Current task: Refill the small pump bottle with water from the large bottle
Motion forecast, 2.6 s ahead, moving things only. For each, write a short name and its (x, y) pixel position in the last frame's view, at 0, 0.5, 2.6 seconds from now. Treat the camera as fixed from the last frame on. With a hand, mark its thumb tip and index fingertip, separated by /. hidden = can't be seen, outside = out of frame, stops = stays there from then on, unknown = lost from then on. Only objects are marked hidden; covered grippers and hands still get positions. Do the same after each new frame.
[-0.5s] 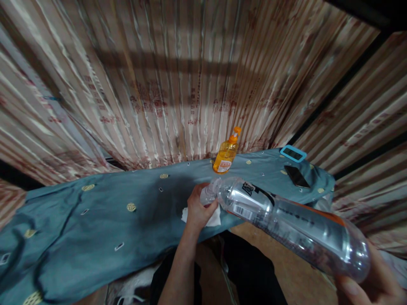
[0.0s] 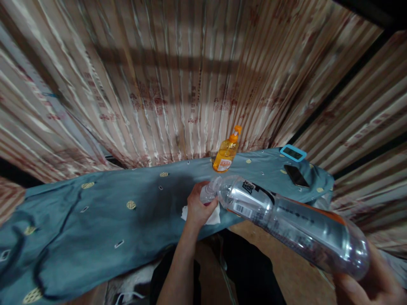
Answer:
right hand: (316, 255)/(343, 229) (328, 259)/(340, 230) (328, 260)/(342, 232)

